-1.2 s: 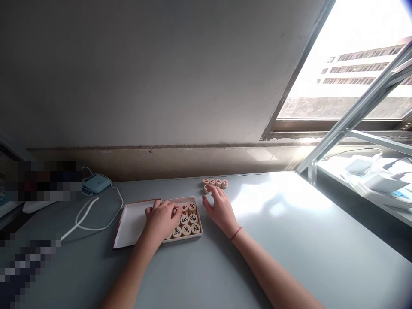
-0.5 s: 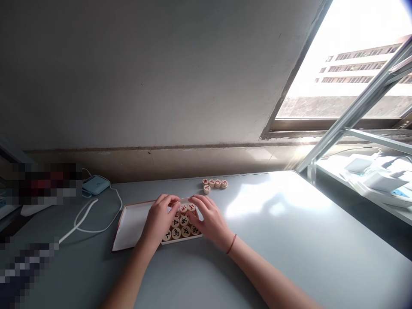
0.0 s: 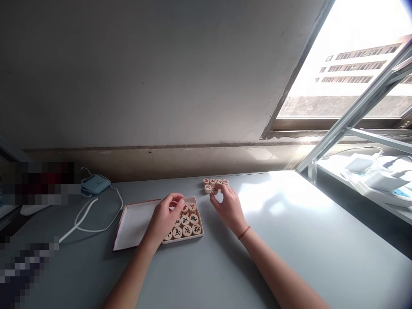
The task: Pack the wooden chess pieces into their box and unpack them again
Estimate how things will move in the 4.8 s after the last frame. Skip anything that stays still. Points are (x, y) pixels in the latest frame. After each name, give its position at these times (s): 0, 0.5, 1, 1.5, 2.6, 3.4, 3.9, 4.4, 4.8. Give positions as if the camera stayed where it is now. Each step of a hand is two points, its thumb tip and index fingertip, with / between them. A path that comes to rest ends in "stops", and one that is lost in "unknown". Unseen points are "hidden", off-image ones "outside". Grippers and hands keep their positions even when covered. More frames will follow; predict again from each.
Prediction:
round wooden piece, red character: (185, 208) (185, 208) (185, 208) (185, 208) hidden (185, 207) (185, 209) (193, 204) (222, 192)
left hand: (184, 200)/(184, 200) (182, 201)/(183, 204) (181, 201)/(182, 204) (175, 207)/(178, 215) (185, 202)/(187, 202) (184, 207)/(184, 209) (185, 208)/(184, 211) (192, 203)/(190, 205) (180, 207)/(182, 210)
right hand: (214, 194)/(213, 190) (217, 199)/(216, 193) (218, 199)/(216, 192) (206, 202)/(204, 193) (217, 190)/(215, 189) (210, 196)/(206, 188) (196, 208)/(191, 203) (194, 211)/(188, 206) (225, 195)/(223, 195)

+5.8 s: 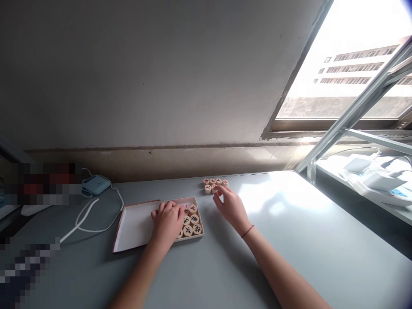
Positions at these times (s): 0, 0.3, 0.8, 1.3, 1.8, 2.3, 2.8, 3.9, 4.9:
round wooden piece, red character: hidden (184, 208) (193, 201) (221, 186) stops
round wooden piece, red character: (193, 209) (193, 209) (193, 209) (193, 209) (193, 209) (192, 207) (194, 205) (229, 190) (228, 189)
left hand: (180, 209)/(183, 215) (183, 209)/(184, 213) (188, 203)/(189, 203) (185, 205)/(188, 203) (189, 208)/(189, 206) (190, 208)/(192, 210) (192, 203)/(193, 203) (186, 207)/(190, 206) (190, 204)/(192, 202)
right hand: (217, 195)/(212, 191) (203, 207)/(197, 206) (199, 204)/(194, 201) (222, 192)/(220, 189) (215, 194)/(213, 191) (201, 205)/(198, 203) (198, 210)/(190, 204) (233, 195)/(227, 191) (198, 211)/(192, 202)

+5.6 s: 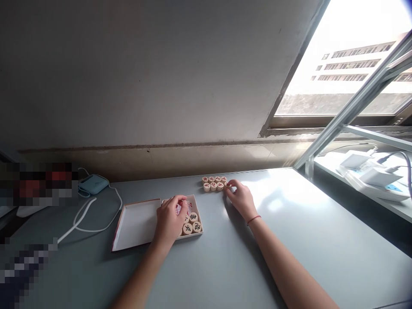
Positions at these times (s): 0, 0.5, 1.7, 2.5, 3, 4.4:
round wooden piece, black character: hidden hidden (193, 202) (207, 197) (208, 196) hidden
round wooden piece, black character: hidden hidden hidden (167, 222) (167, 223) (209, 194)
left hand: (184, 203)/(186, 202) (175, 202)/(180, 202) (185, 202)/(183, 203) (168, 221)/(169, 224) (166, 223)/(169, 226) (160, 213)/(163, 204)
right hand: (227, 189)/(227, 187) (226, 186)/(225, 182) (195, 206)/(192, 199) (211, 199)/(209, 191) (200, 206)/(196, 207) (212, 199)/(209, 196)

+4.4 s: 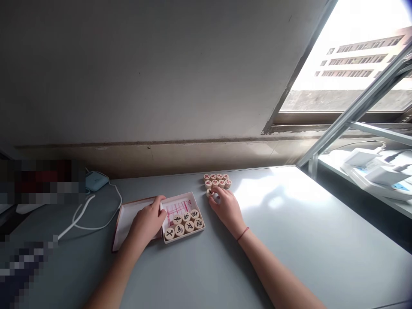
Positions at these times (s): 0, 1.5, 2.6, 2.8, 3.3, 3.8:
round wooden piece, black character: (178, 220) (184, 209) (217, 195) (217, 195) hidden hidden
round wooden piece, black character: hidden hidden (176, 217) (188, 213) (218, 191) (217, 190)
left hand: (160, 210)/(164, 201) (187, 208)/(185, 210) (178, 213)/(177, 216) (186, 209)/(184, 212) (184, 208)/(186, 209) (181, 208)/(184, 208)
right hand: (214, 197)/(210, 194) (188, 218)/(183, 213) (212, 197)/(209, 191) (190, 218)/(187, 209) (219, 193)/(220, 195) (220, 195)/(219, 193)

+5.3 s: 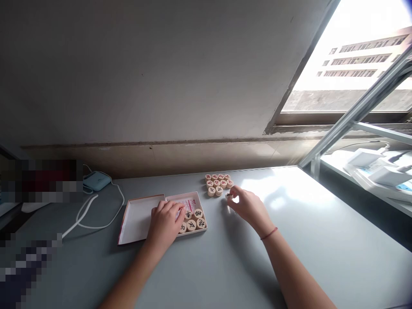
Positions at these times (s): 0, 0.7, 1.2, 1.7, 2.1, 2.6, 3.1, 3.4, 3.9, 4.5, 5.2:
round wooden piece, black character: (189, 215) (187, 212) (222, 193) (226, 191) stops
round wooden piece, black character: (198, 213) (198, 213) (198, 213) (198, 213) (198, 213) (198, 213) (202, 205) (236, 188) (234, 194) (234, 194) hidden
round wooden piece, black character: hidden hidden hidden hidden hidden hidden (195, 208) (186, 202) (194, 208) (238, 188) (234, 191)
left hand: (182, 209)/(184, 210) (186, 210)/(186, 213) (190, 209)/(191, 208) (186, 209)/(188, 209) (186, 209)/(188, 211) (199, 214)/(198, 214) (196, 206)/(195, 207) (185, 204)/(184, 200) (195, 212)/(195, 205) (173, 202)/(170, 195) (164, 207)/(168, 199)
right hand: (232, 198)/(230, 197) (211, 201)/(208, 197) (223, 195)/(222, 194) (230, 197)/(227, 193) (227, 193)/(225, 190) (203, 207)/(203, 209) (203, 210)/(200, 202) (235, 189)/(234, 188) (207, 201)/(208, 199) (238, 190)/(236, 187) (238, 195)/(236, 193)

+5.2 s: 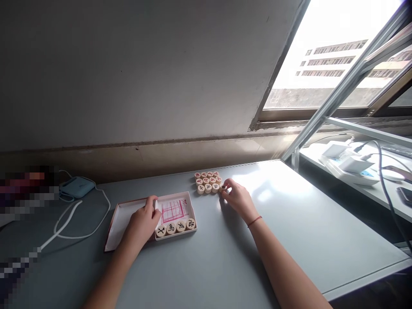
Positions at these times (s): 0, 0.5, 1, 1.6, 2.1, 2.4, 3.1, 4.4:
round wooden piece, black character: (160, 231) (160, 231) (162, 225) (200, 198) (202, 201) (202, 199) (202, 201) hidden
round wooden piece, black character: hidden hidden hidden (164, 230) (164, 230) (164, 230) (166, 230) (202, 197)
left hand: (154, 209)/(157, 202) (158, 208)/(160, 200) (167, 223)/(163, 227) (166, 207)/(165, 209) (159, 213)/(164, 217) (160, 211)/(164, 215) (165, 227)/(167, 229) (172, 213)/(173, 217)
right hand: (227, 192)/(225, 189) (213, 189)/(212, 183) (191, 206)/(190, 208) (202, 203)/(199, 202) (206, 202)/(202, 205) (206, 202)/(201, 201) (199, 204)/(195, 199) (204, 199)/(204, 201)

